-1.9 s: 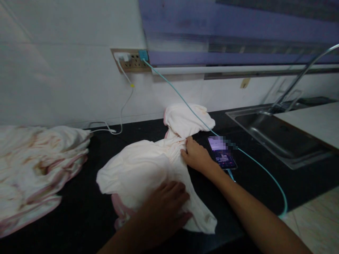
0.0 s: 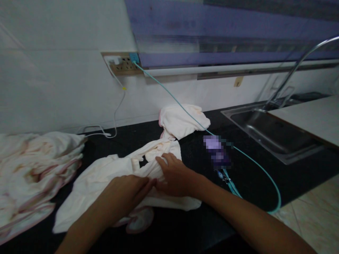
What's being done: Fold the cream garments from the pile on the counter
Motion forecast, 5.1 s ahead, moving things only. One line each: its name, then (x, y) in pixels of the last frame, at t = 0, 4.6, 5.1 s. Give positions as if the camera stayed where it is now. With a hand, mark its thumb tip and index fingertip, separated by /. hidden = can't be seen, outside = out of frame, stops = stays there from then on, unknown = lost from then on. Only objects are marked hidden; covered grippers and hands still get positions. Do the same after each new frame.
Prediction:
cream trousers: (127, 180) (163, 183) (163, 183)
left hand: (152, 183)/(146, 192) (218, 195)/(213, 182) (212, 192)/(213, 175)
right hand: (153, 187)/(156, 160) (183, 144)/(183, 146) (174, 150)/(177, 153)

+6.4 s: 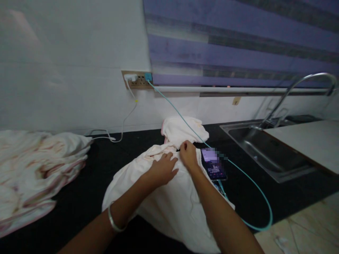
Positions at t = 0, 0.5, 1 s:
cream trousers: (167, 196) (160, 192) (161, 192)
left hand: (176, 170)/(176, 162) (155, 159)/(152, 166) (116, 175)/(115, 176)

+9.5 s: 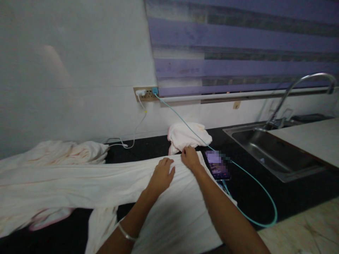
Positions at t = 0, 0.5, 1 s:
cream trousers: (140, 185) (141, 183) (133, 184)
left hand: (174, 167)/(175, 163) (166, 193)/(159, 199) (158, 192)/(158, 193)

